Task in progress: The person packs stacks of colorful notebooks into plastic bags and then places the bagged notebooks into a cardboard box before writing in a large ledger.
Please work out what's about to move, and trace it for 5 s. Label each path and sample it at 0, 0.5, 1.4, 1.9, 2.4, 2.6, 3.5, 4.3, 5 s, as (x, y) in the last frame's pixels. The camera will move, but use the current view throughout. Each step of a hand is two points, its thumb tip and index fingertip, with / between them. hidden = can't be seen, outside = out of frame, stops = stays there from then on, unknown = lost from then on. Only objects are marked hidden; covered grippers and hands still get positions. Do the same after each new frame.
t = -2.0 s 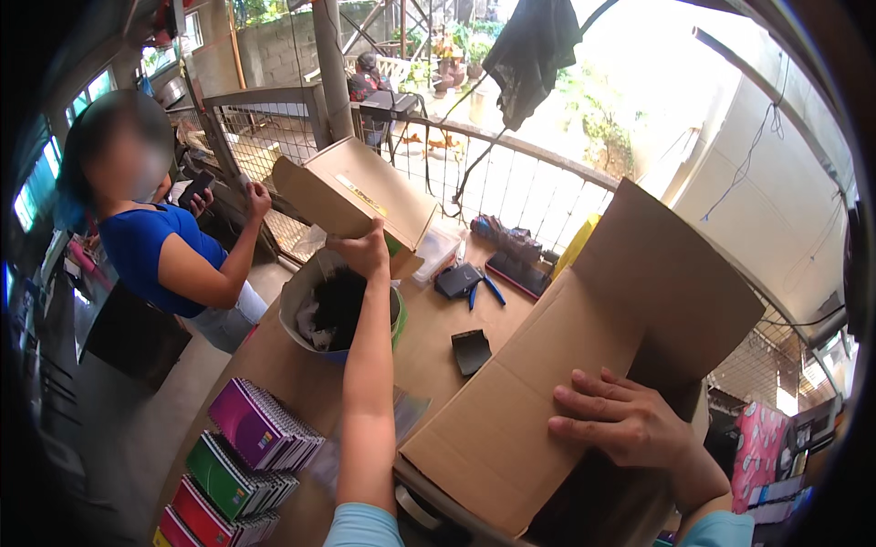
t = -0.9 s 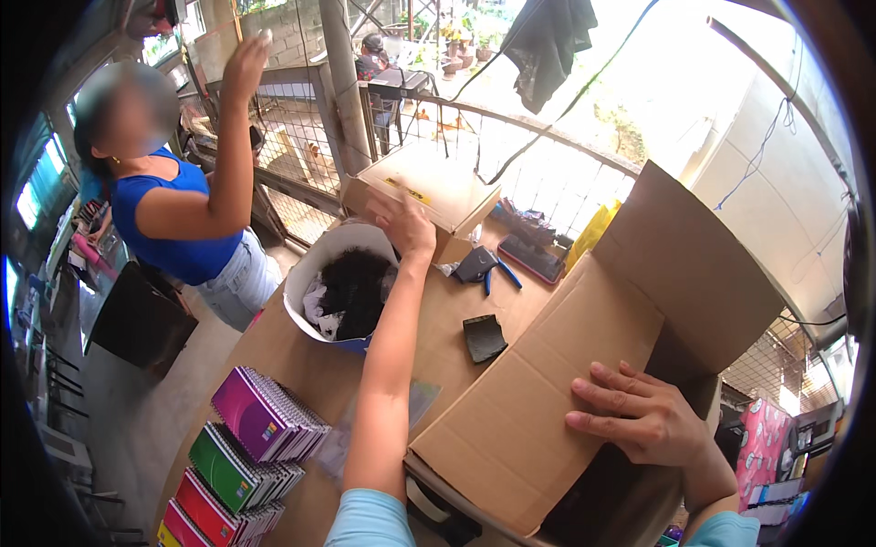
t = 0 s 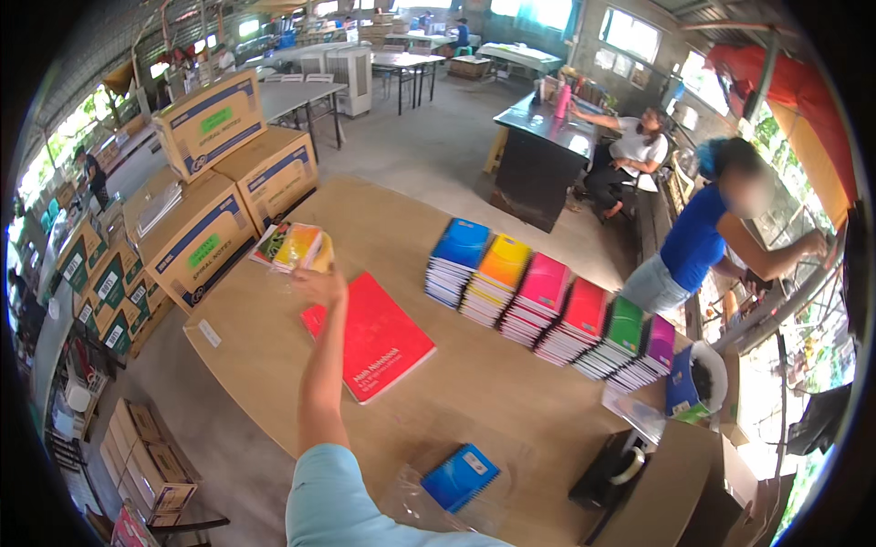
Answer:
roll of yellowish packing tape: (315, 254) (315, 254) (703, 342) (759, 405) (740, 377) (741, 393) (745, 389) (749, 404) (747, 390)
plastic packet of yellow and pink labels: (296, 248) (301, 252) (252, 302) stops
left hand: (336, 261)/(300, 260) (308, 262)/(283, 230) (482, 507)/(490, 440) (642, 524)/(704, 490) (647, 514)/(682, 499) (646, 519)/(673, 514) (641, 520)/(657, 519) (638, 526)/(654, 525) (643, 511)/(665, 508)
right hand: (743, 514)/(756, 491) (391, 360)/(393, 331) (695, 360)/(705, 346) (753, 409)/(762, 407) (732, 384)/(736, 377) (733, 402)/(734, 395) (714, 406)/(744, 380) (745, 411)/(757, 398) (727, 414)/(746, 426)

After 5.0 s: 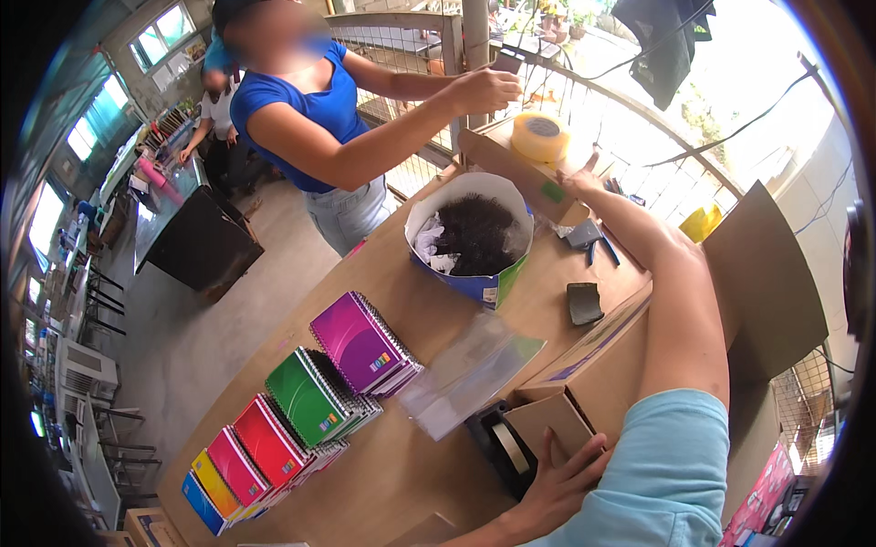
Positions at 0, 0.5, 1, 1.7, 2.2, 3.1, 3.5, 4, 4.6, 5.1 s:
left hand: (590, 482)/(614, 456) (601, 485)/(626, 461) (608, 506)/(633, 442) outside outside outside outside outside outside outside
right hand: (559, 173)/(595, 150) (565, 172)/(583, 160) (620, 461)/(623, 404) outside outside outside/(437, 543) outside outside outside outside

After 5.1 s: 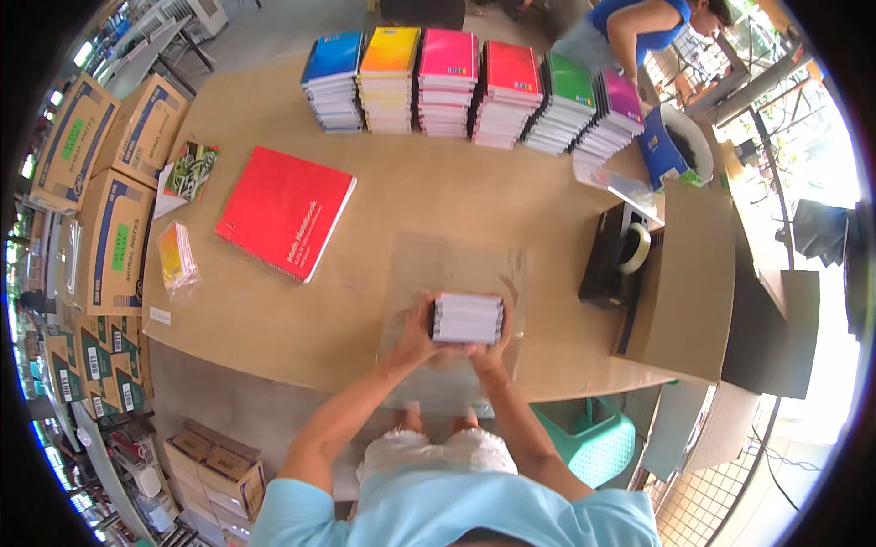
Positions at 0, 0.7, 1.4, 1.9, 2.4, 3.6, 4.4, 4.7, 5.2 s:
small stack of spiral notebooks with blue cover: (467, 319) (452, 332) (460, 323) (450, 321) (454, 321) (455, 318) (454, 302) stops
left hand: (468, 354)/(450, 303) (417, 389)/(411, 360) (426, 373)/(419, 334) (417, 360)/(412, 334) (411, 359)/(406, 326) (411, 348)/(411, 316) (415, 343)/(407, 308) (425, 379)/(428, 368) (440, 372)/(436, 357)
right hand: (463, 353)/(492, 300) (428, 329)/(443, 293) (500, 331)/(500, 328) (474, 321)/(475, 332) (487, 329)/(493, 321) (484, 317)/(475, 315) (480, 309)/(478, 307) (491, 348)/(500, 335) (461, 381)/(476, 354)

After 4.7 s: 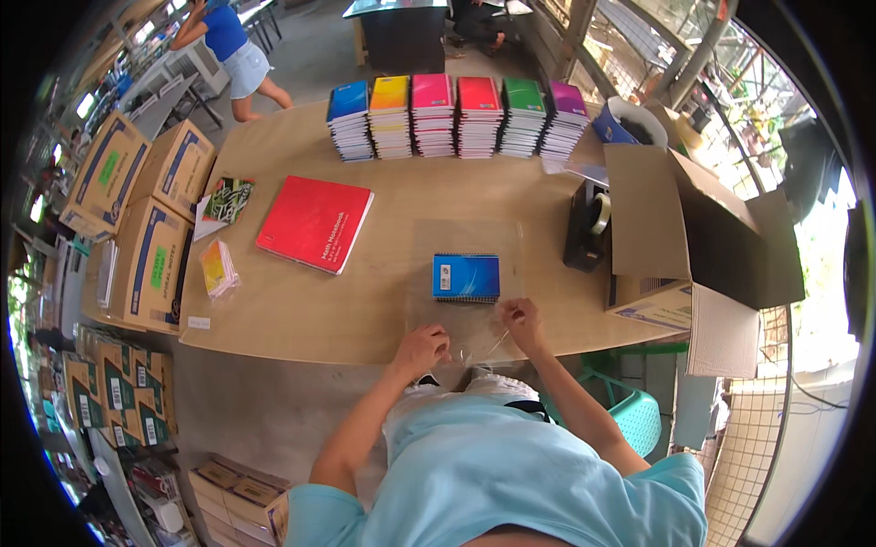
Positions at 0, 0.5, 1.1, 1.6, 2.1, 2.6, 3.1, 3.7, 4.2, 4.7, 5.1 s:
left hand: (443, 348)/(445, 336) (455, 335)/(450, 320) (428, 272)/(434, 276) (476, 331)/(473, 321) (525, 334)/(522, 324) (456, 334)/(453, 331) (407, 262)/(405, 248) (491, 329)/(494, 290) (494, 339)/(494, 295) (490, 341)/(495, 301) (493, 335)/(493, 298)
right hand: (497, 313)/(504, 304) (472, 335)/(481, 307) (497, 264)/(498, 286) unknown

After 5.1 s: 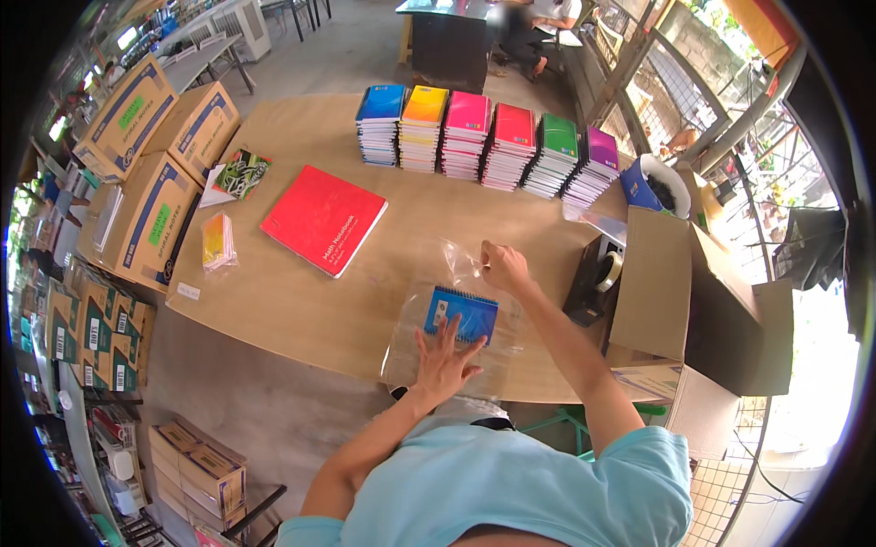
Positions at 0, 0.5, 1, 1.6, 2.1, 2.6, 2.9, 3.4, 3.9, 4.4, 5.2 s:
clear plastic wrapping sheet: (456, 317) (454, 328) (454, 325) (451, 326) (453, 327) (453, 328) (461, 328) (457, 327) (453, 326) (458, 325) (479, 324)
left hand: (478, 371)/(486, 336) (480, 356)/(482, 318) (482, 364)/(473, 314) (483, 349)/(465, 306) (453, 365)/(452, 334) (447, 342)/(465, 317) (445, 346)/(474, 324) unknown
right hand: (488, 270)/(485, 259) (478, 288)/(470, 284) (473, 316)/(464, 309) (471, 318)/(464, 314) (468, 339)/(464, 315) (475, 345)/(481, 314) (575, 321)/(591, 311) (594, 311)/(592, 316) (460, 317)/(469, 315) (469, 326)/(488, 306) (464, 342)/(489, 299)

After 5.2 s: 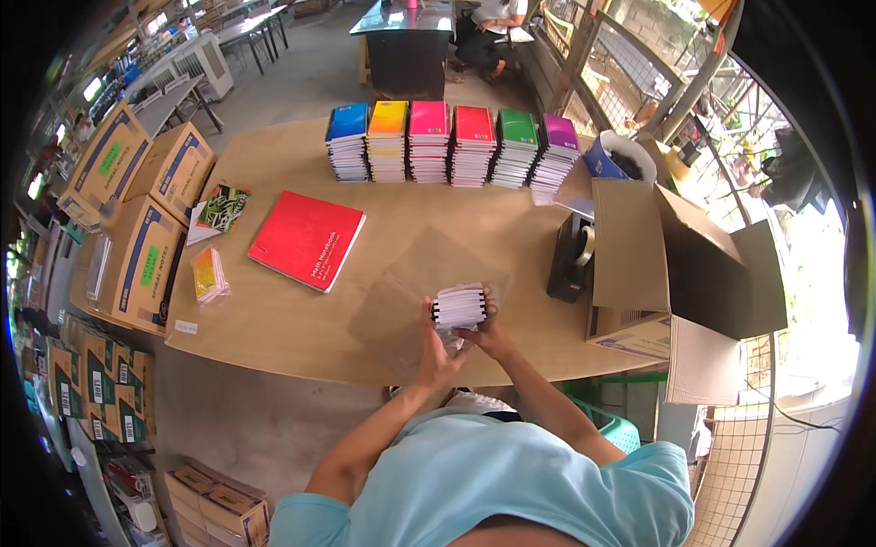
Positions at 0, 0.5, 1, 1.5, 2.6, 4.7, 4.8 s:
small stack of spiral notebooks with blue cover: (458, 306) (475, 314) (451, 305) (457, 325) (453, 316) (453, 309) (453, 308)
clear plastic wrapping sheet: (458, 312) (476, 315) (454, 308) (458, 330) (452, 327) stops
left hand: (466, 345)/(423, 303) (475, 329)/(439, 296) (460, 327)/(442, 308) (459, 352)/(463, 320) (424, 367)/(458, 327) (453, 316)/(438, 284) (450, 315)/(433, 275)
right hand: (450, 335)/(466, 290) (430, 317)/(434, 293) (464, 266)/(469, 253) (509, 301)/(493, 287) (473, 311)/(455, 307) (460, 320)/(474, 269) (460, 316)/(472, 269)

